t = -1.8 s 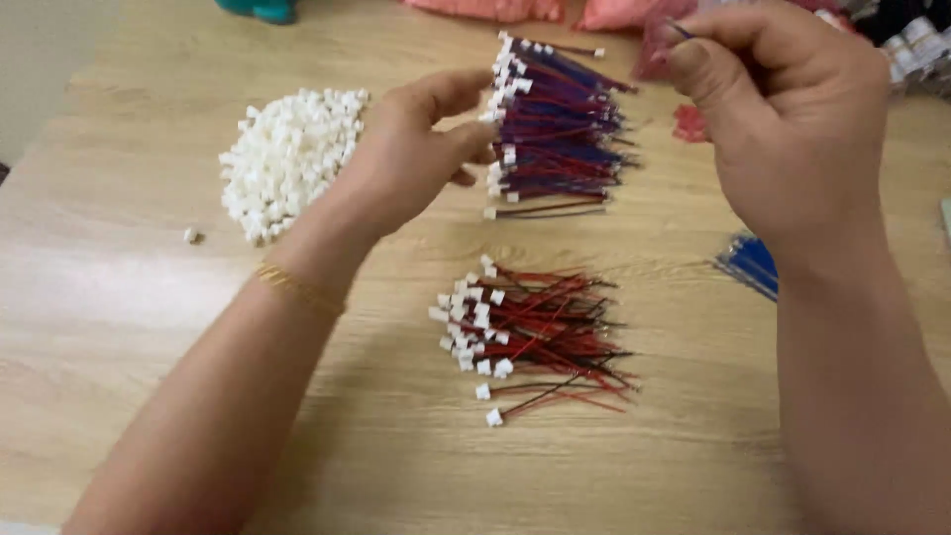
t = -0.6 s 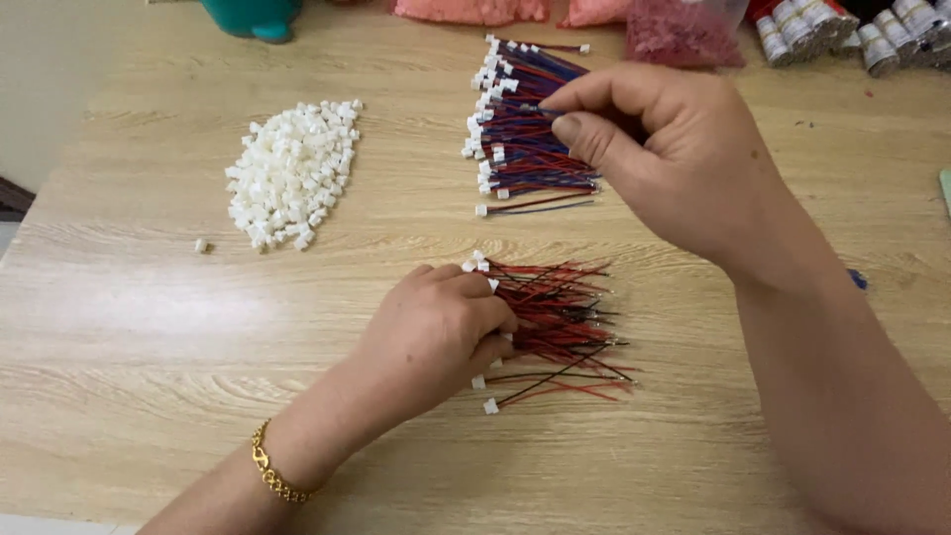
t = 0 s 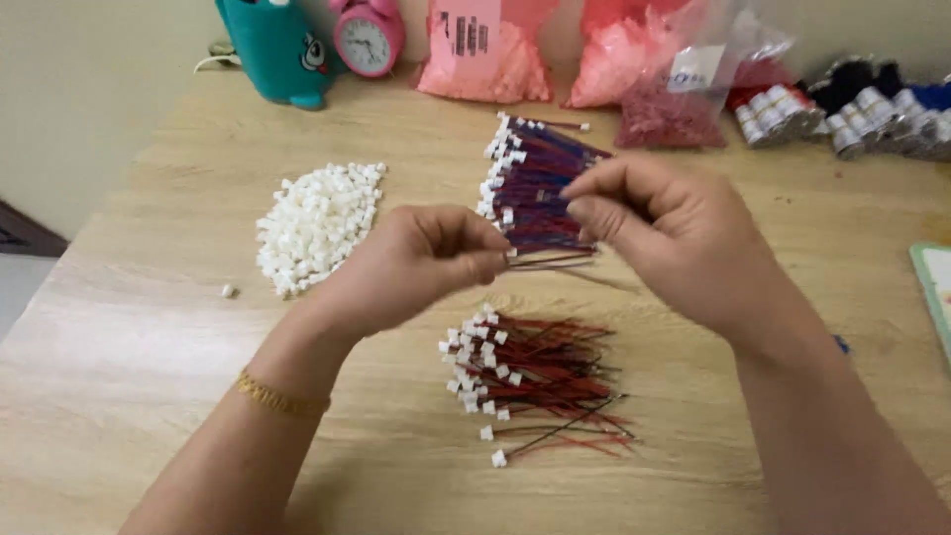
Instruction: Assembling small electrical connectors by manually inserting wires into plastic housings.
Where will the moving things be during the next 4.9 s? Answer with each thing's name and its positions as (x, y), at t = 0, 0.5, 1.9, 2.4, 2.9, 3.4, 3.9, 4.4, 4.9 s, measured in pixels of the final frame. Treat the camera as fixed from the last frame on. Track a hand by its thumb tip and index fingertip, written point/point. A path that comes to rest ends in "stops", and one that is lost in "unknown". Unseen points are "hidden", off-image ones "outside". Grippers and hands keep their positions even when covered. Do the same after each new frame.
single blue wire: (565, 199) (551, 212) (544, 220) hidden hidden hidden hidden hidden hidden
bunch of blue wires: hidden hidden hidden hidden (770, 311) (789, 283) (808, 251) (849, 252) (942, 251)
white connector with red and black wires: (550, 267) (538, 219) (540, 221) (548, 195) hidden hidden hidden hidden hidden
left hand: (501, 265)/(507, 256) (524, 215)/(534, 207) (526, 214)/(535, 208) (534, 185)/(534, 175) (492, 216)/(496, 194) (466, 254)/(477, 227) (487, 264)/(500, 241) (503, 273)/(517, 254) (532, 286)/(550, 267)
right hand: (575, 212)/(563, 206) (558, 212)/(553, 220) (546, 214)/(545, 219) (680, 200)/(680, 192) (750, 316)/(771, 302) (790, 287)/(797, 296) (818, 256)/(808, 283) (832, 265)/(811, 281) (935, 242)/(906, 238)

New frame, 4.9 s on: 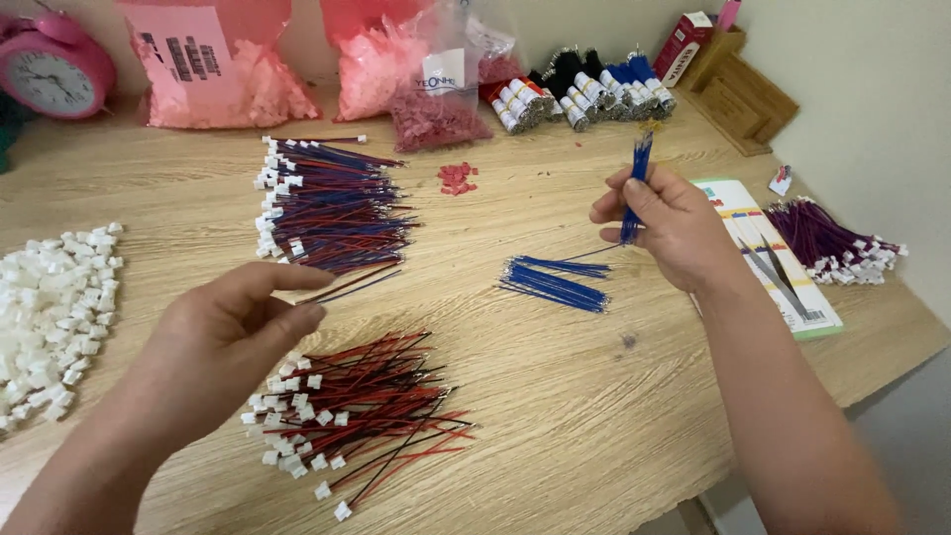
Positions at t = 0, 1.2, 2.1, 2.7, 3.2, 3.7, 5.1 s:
bunch of blue wires: (635, 190) (522, 189) (401, 260) (341, 237) (367, 253) (364, 258) (355, 292)
loose blue wire: (591, 251) (516, 260) hidden hidden hidden hidden hidden
left hand: (318, 316)/(334, 290) (506, 275)/(492, 315) (369, 285)/(372, 276) (252, 211)/(296, 218) (254, 404)/(271, 375) (248, 446)/(259, 428) (294, 426)/(300, 427)
right hand: (628, 184)/(613, 185) (521, 199)/(500, 208) (416, 268)/(404, 288) (356, 259)/(346, 271) (342, 279)/(342, 278) (343, 283)/(343, 285) (338, 316)/(341, 321)

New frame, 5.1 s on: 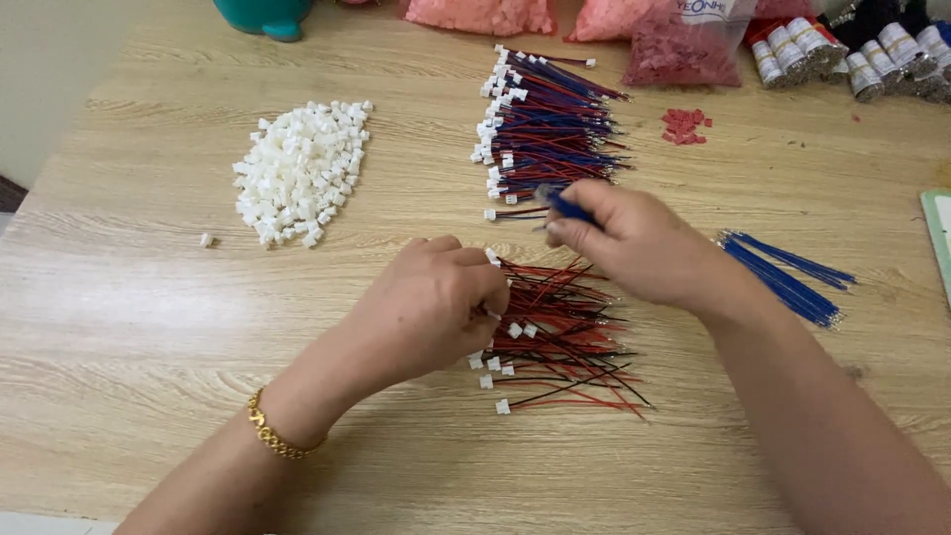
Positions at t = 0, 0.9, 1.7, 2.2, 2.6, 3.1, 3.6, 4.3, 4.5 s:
bunch of blue wires: (572, 211) (711, 81) (581, 149) (580, 150) (578, 153) (575, 160) (567, 160) (676, 126) (641, 201)
white connector with red and black wires: (517, 318) (538, 163) (535, 164) (534, 164) (535, 167) (536, 171) (534, 175) hidden hidden
left hand: (484, 315)/(491, 317) (497, 177)/(502, 157) (513, 161)/(521, 148) (512, 164)/(522, 152) (513, 166)/(523, 154) (516, 171)/(523, 157) (521, 175)/(527, 162) (510, 217)/(523, 199) (487, 330)/(493, 320)
right hand: (551, 229)/(548, 236) (660, 106)/(662, 97) (558, 160)/(553, 164) (561, 163)/(555, 172) (559, 166)/(555, 176) (557, 167)/(556, 179) (549, 167)/(548, 170) (664, 143)/(663, 162) (621, 214)/(629, 232)

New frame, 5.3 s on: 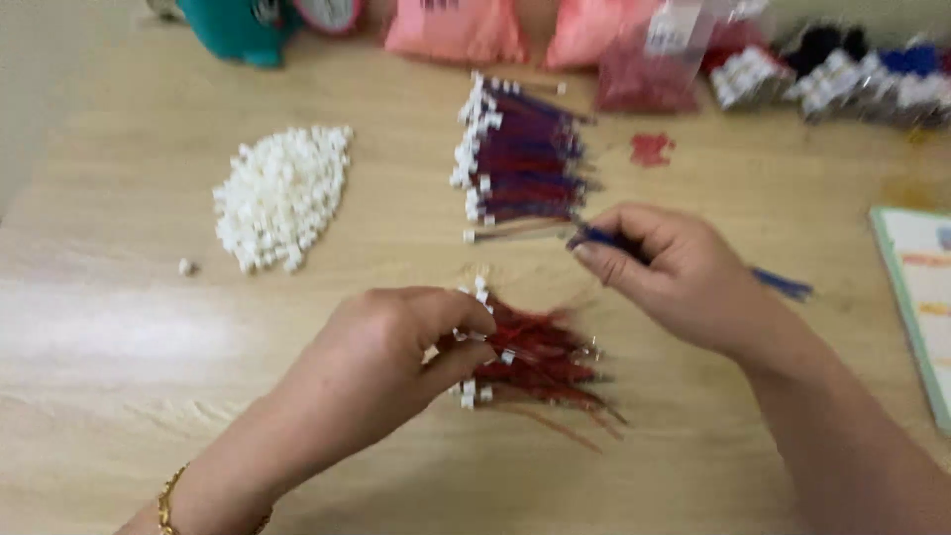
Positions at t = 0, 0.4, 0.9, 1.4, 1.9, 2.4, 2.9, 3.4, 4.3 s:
bunch of blue wires: (609, 241) (589, 187) (573, 172) (561, 156) (562, 162) (550, 168) (669, 99) (636, 172) (622, 243)
white connector with red and black wires: (523, 357) (560, 239) (567, 225) (516, 180) (520, 181) (520, 184) (542, 152) hidden hidden
left hand: (489, 354)/(491, 338) (517, 204)/(517, 189) (526, 183)/(527, 176) (494, 173)/(504, 166) (497, 175)/(505, 166) (503, 179)/(510, 171) (498, 129)/(502, 129) (498, 316)/(503, 314) (469, 410)/(461, 387)
right hand: (583, 257)/(578, 265) (557, 193)/(555, 197) (544, 178)/(540, 188) (535, 170)/(529, 171) (540, 174)/(534, 175) (530, 175)/(533, 182) (644, 104)/(641, 101) (627, 194)/(623, 205) (592, 258)/(589, 257)

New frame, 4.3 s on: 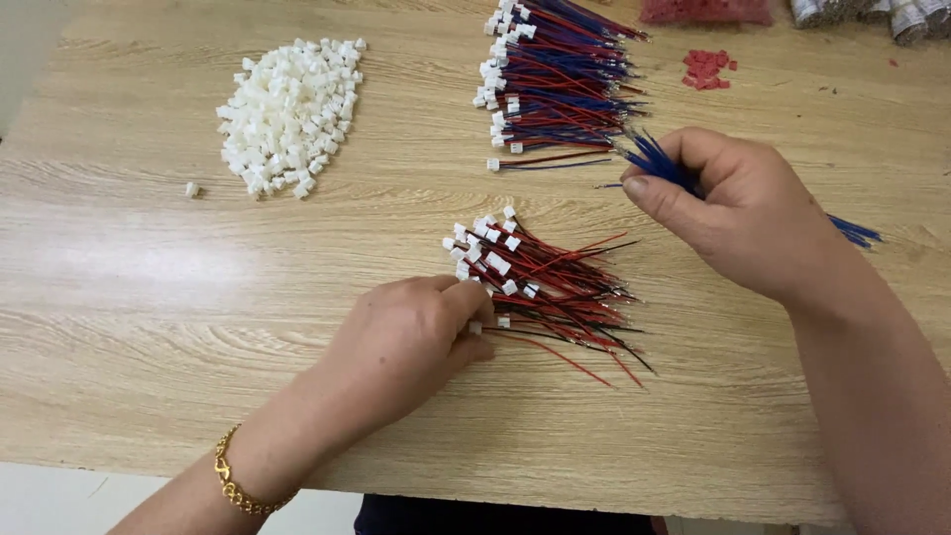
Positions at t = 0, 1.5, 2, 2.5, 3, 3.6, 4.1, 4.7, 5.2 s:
bunch of blue wires: (669, 169) (633, 53) (598, 55) (600, 62) (595, 77) outside (659, 110) (645, 127) (584, 198)
white connector with red and black wires: (530, 337) (579, 88) (560, 95) (559, 96) (562, 105) (551, 54) hidden hidden hidden
white connector with red and black wires: hidden hidden hidden hidden hidden hidden (535, 269) (573, 250) (556, 210)
left hand: (487, 347)/(479, 323) (565, 97)/(558, 81) (541, 96)/(550, 84) (535, 98)/(538, 72) (543, 103)/(544, 79) (514, 85)/(518, 19) (504, 278)/(506, 261) (544, 238)/(537, 224) (527, 183)/(552, 166)
right hand: (631, 187)/(627, 187) (598, 67)/(606, 93) (587, 69)/(593, 65) (579, 78)/(592, 92) (574, 86)/(575, 84) (720, 13)/(730, 49) (637, 127)/(656, 157) (622, 150)/(607, 162) (570, 212)/(563, 231)

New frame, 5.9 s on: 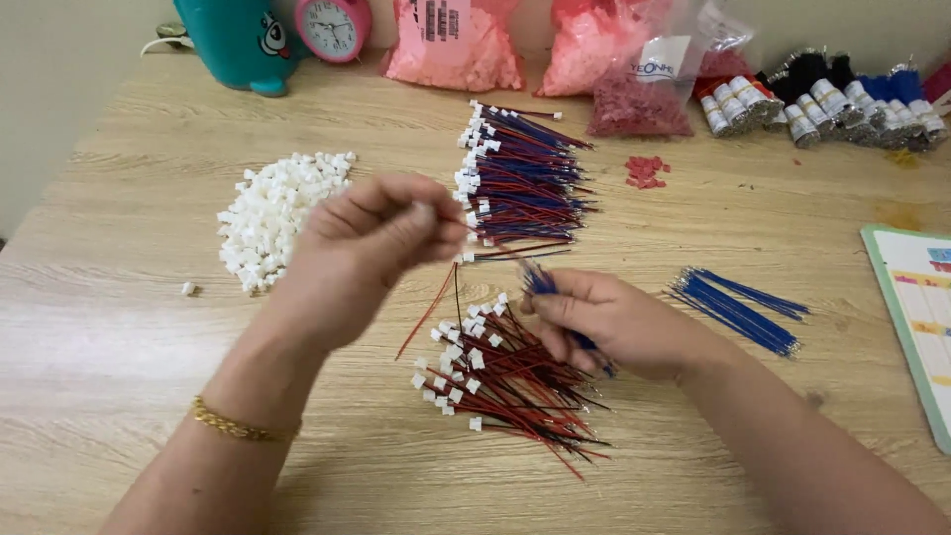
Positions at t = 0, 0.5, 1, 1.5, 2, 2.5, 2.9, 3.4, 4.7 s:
bunch of blue wires: (562, 312) (606, 182) (558, 173) (546, 159) (536, 165) (536, 168) (534, 169) (534, 171) (558, 169)
white connector with red and black wires: (493, 247) (519, 241) (531, 195) (496, 181) (503, 182) (506, 189) (505, 188) (506, 188) hidden
left hand: (433, 223)/(447, 207) (468, 188)/(481, 176) (508, 180)/(512, 175) (479, 175)/(484, 153) (486, 185)/(488, 171) (491, 195)/(494, 179) (488, 192)/(492, 175) (491, 191)/(492, 173) (463, 269)/(449, 256)
right hand: (534, 305)/(520, 321) (594, 195)/(592, 206) (537, 174)/(529, 181) (525, 175)/(522, 176) (523, 177)/(523, 178) (524, 177)/(527, 177) (522, 179)/(526, 183) (519, 179)/(522, 184) (547, 189)/(537, 192)

